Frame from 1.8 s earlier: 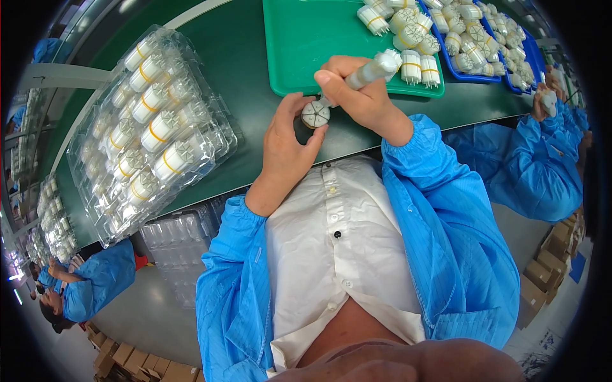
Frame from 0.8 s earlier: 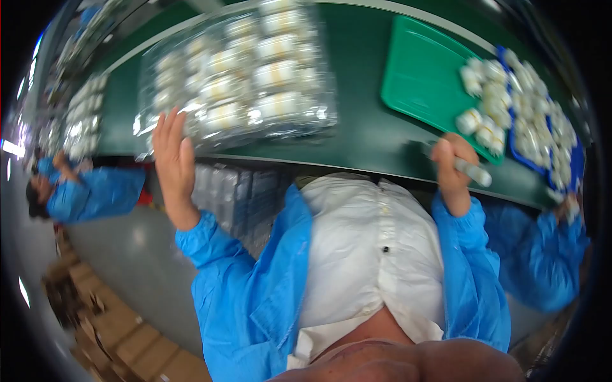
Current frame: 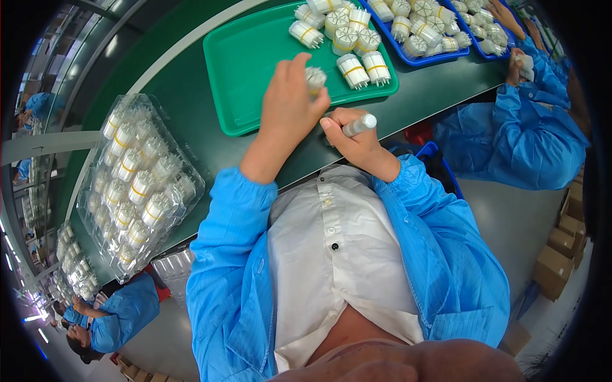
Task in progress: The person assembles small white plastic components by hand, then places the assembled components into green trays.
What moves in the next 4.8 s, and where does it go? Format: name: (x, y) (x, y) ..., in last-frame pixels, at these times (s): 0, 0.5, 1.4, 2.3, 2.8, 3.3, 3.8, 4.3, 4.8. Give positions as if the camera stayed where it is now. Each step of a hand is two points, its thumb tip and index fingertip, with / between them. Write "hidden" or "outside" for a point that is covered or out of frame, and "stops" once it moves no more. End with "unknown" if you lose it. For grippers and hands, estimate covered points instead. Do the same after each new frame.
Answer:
white-handled metal tool: (352, 128) (314, 121) (301, 125) (295, 117) (294, 115) (299, 110) (322, 107) (319, 123) (350, 136)
yellow-banded white component bundle: (314, 81) (274, 151) (274, 151) (272, 151) (272, 150) (271, 151) (267, 165) (119, 236) (113, 237)
left hand: (324, 93)/(305, 64) (291, 159)/(264, 140) (285, 159)/(266, 140) (283, 161)/(260, 139) (283, 161)/(256, 138) (280, 160)/(251, 135) (275, 180)/(254, 153) (117, 245)/(106, 236) (272, 132)/(275, 115)
right hand: (319, 124)/(336, 136) (270, 123)/(289, 134) (259, 129)/(280, 136) (255, 126)/(277, 133) (253, 125)/(276, 130) (257, 121)/(280, 131) (284, 103)/(296, 121) (289, 114)/(303, 130) (316, 128)/(333, 139)

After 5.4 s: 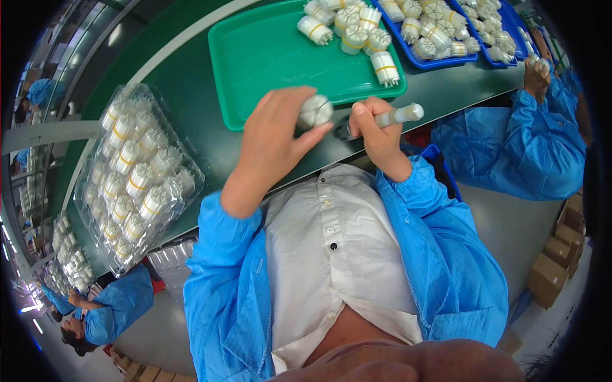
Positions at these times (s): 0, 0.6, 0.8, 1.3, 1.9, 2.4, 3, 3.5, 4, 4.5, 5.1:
white-handled metal tool: (384, 119) (310, 117) (310, 128) (311, 108) (316, 105) (300, 113) (296, 112) (295, 113) (292, 112) (298, 100) (330, 115)
yellow-banded white component bundle: (315, 112) (282, 145) (283, 144) (280, 144) (276, 145) (278, 146) (273, 146) (274, 145) (270, 145) (267, 144) (265, 146)
left hand: (326, 125)/(318, 97) (298, 154)/(273, 135) (295, 154)/(273, 135) (288, 154)/(275, 131) (288, 155)/(265, 128) (285, 152)/(267, 128) (285, 156)/(260, 124) (284, 153)/(257, 125) (284, 155)/(258, 126) (280, 154)/(252, 130) (248, 146)/(262, 123)
right hand: (351, 105)/(359, 127) (269, 120)/(289, 130) (268, 126)/(291, 134) (269, 114)/(290, 124) (270, 107)/(291, 122) (258, 125)/(282, 130) (255, 123)/(276, 127) (255, 125)/(277, 129) (251, 122)/(275, 128) (259, 105)/(280, 123) (290, 114)/(312, 129)

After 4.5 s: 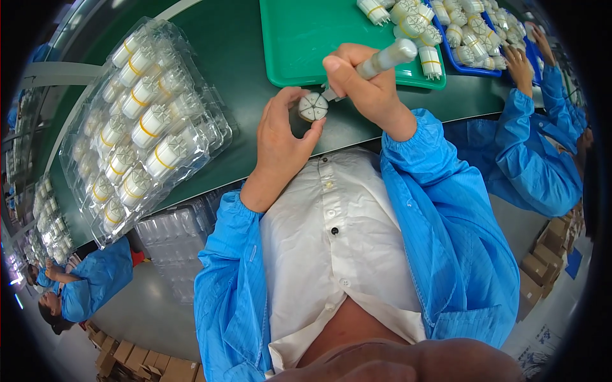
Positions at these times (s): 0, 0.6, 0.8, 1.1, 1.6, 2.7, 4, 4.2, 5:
white-handled metal tool: (369, 68) (391, 91) (383, 124) (372, 152) (383, 139) (437, 123) (377, 98) (385, 93) (377, 75)
yellow-banded white component bundle: (313, 107) (313, 108) (312, 114) (310, 123) (113, 207) hidden (103, 228) stops
yellow-banded white component bundle: (430, 62) (430, 62) (430, 62) (430, 62) (430, 62) (435, 64) (326, 110) stops
left hand: (320, 121)/(299, 89) (295, 104)/(308, 85) (285, 106)/(310, 81) (275, 115)/(315, 84) (129, 220)/(94, 210) (417, 75)/(436, 69) (336, 121)/(317, 99) (335, 120)/(320, 94) (331, 121)/(313, 84)
right hand: (327, 62)/(342, 86) (355, 80)/(368, 100) (341, 127)/(368, 128) (332, 145)/(367, 145) (336, 123)/(359, 133) (412, 102)/(417, 120) (335, 86)/(349, 103) (346, 79)/(358, 99) (336, 67)/(353, 86)

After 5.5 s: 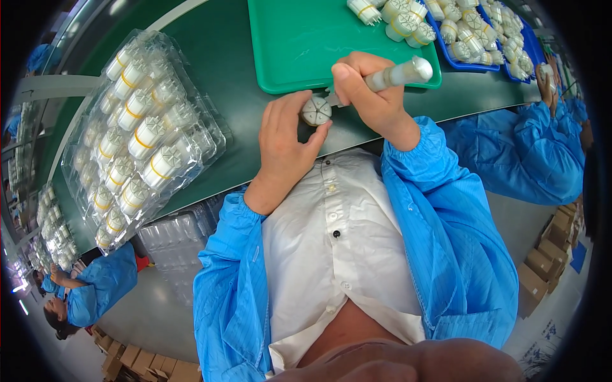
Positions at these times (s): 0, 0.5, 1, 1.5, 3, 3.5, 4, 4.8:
white-handled metal tool: (378, 81) (367, 78) (358, 83) (354, 75) (385, 108) (406, 107) (420, 99) (370, 81)
yellow-banded white component bundle: (317, 111) (315, 110) (314, 110) (315, 109) (104, 218) (90, 176) stops
yellow-banded white component bundle: (364, 11) (364, 11) (364, 11) (364, 11) (364, 11) (363, 5) (322, 106) (313, 109)
left hand: (322, 123)/(308, 93) (320, 123)/(300, 87) (319, 123)/(298, 84) (319, 125)/(300, 87) (97, 202)/(85, 188) (372, 19)/(385, 7) (327, 121)/(318, 91) (323, 122)/(306, 88)
right hand: (327, 73)/(347, 92) (321, 75)/(338, 92) (314, 77)/(334, 94) (311, 75)/(330, 92) (350, 94)/(358, 116) (379, 95)/(388, 112) (382, 79)/(390, 98) (326, 72)/(344, 95)

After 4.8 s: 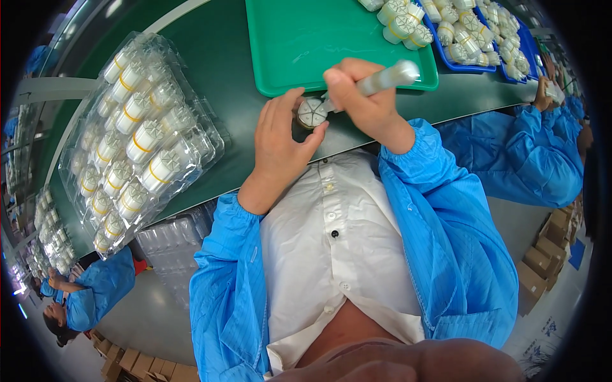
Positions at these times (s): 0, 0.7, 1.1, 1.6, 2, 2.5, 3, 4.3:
white-handled metal tool: (369, 85) (366, 77) (352, 82) (352, 77) (348, 73) (348, 70) (354, 68) (383, 110)
left hand: (321, 125)/(305, 91) (315, 121)/(305, 94) (316, 123)/(300, 88) (316, 123)/(295, 87) (315, 125)/(292, 88) (312, 123)/(288, 86) (311, 123)/(286, 86) (115, 135)/(86, 101)
right hand: (326, 76)/(343, 99) (320, 72)/(338, 92) (309, 78)/(329, 96) (311, 75)/(323, 93) (305, 74)/(325, 89) (305, 69)/(324, 88) (307, 68)/(326, 88) (338, 91)/(352, 106)

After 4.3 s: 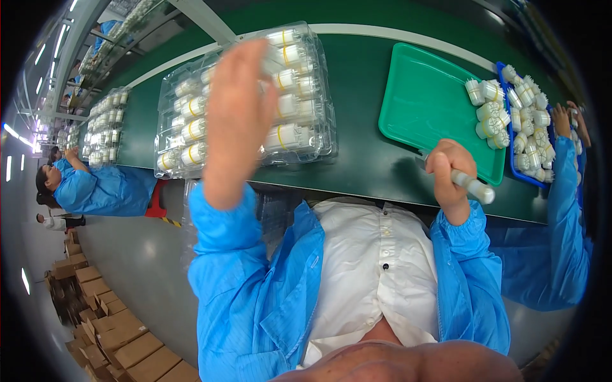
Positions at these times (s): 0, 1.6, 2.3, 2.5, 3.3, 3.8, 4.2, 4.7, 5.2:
white-handled metal tool: (459, 178) (476, 172) (443, 175) (445, 172) (447, 170) (441, 161) (451, 165) (443, 160) (453, 157)
yellow-banded white component bundle: hidden (400, 156) (406, 172) (406, 172) (398, 167) (399, 168) (398, 167) (398, 167) (393, 164)
left hand: (266, 88)/(267, 46) (407, 165)/(405, 140) (409, 186)/(400, 162) (412, 183)/(405, 159) (399, 180)/(401, 156) (399, 180)/(403, 156) (399, 179)/(400, 149) (401, 181)/(396, 151) (396, 178)/(395, 150)
right hand: (436, 152)/(440, 167) (456, 148)/(454, 166) (417, 151)/(424, 171) (420, 151)/(426, 171) (422, 145)/(429, 168) (413, 141)/(422, 162) (421, 141)/(427, 163) (414, 143)/(418, 158) (426, 137)/(428, 157)

